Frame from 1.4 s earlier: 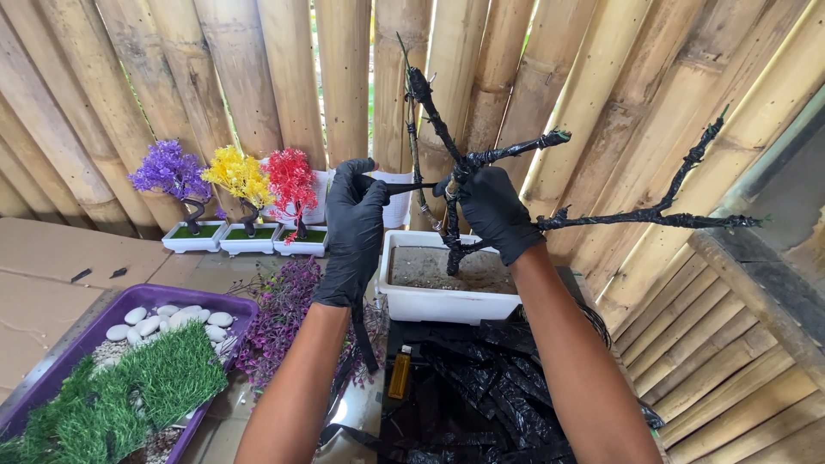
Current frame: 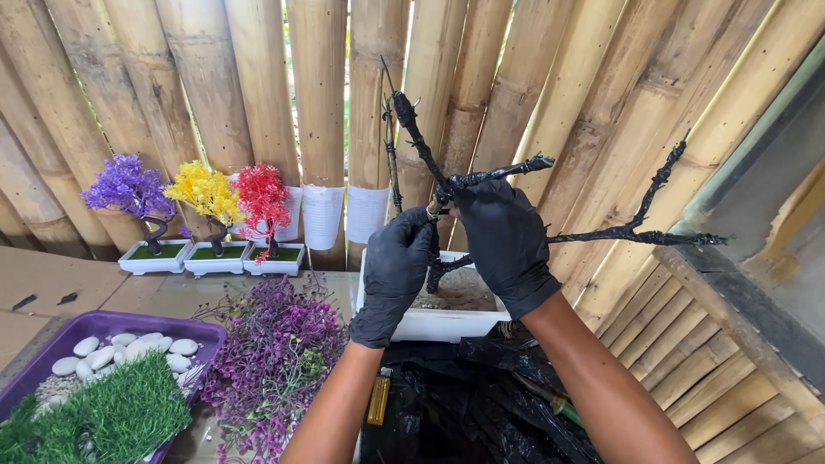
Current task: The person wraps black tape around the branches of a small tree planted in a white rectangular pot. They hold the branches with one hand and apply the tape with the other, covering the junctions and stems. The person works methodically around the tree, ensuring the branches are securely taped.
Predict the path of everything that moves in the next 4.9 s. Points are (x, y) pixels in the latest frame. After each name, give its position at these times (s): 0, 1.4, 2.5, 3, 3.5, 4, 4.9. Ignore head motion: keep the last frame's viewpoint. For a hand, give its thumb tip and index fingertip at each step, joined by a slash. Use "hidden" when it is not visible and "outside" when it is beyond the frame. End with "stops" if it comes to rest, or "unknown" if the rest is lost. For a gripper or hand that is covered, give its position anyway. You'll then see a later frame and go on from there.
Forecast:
black tape strip: hidden (432, 239) (435, 304) (425, 291) (401, 286) (377, 269) (403, 285)
left hand: (430, 224)/(432, 210) (430, 248)/(421, 235) (431, 226)/(433, 226) (428, 234)/(421, 241) (423, 243)/(423, 236) (375, 222)/(380, 212) (419, 248)/(417, 236)
right hand: (449, 229)/(455, 207) (433, 252)/(461, 267) (484, 364)/(485, 376) (435, 226)/(435, 216) (429, 231)/(423, 222) (436, 230)/(431, 224) (434, 225)/(431, 220)

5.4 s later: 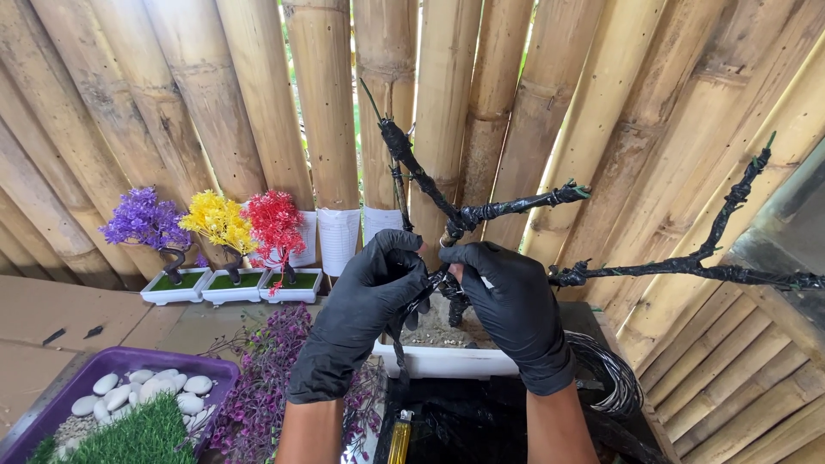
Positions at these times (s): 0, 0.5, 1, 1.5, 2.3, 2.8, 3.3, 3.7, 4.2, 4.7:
black tape strip: (405, 313) (407, 290) (419, 271) (412, 272) (418, 273) (417, 267) (421, 267) (417, 273) (424, 269) (423, 267)
left hand: (429, 271)/(424, 251) (416, 267)/(411, 254) (408, 270)/(407, 252) (401, 261)/(392, 250) (408, 274)/(408, 275) (404, 264)/(402, 273) (411, 263)/(402, 269) (427, 280)/(419, 261) (416, 273)/(420, 264) (421, 264)/(427, 258)
right hand: (445, 263)/(441, 256) (440, 268)/(438, 247) (439, 264)/(433, 249) (436, 266)/(434, 253) (436, 267)/(437, 255) (430, 270)/(434, 260) (437, 264)/(437, 253) (435, 267)/(437, 256) (431, 267)/(453, 248) (423, 263)/(444, 264)

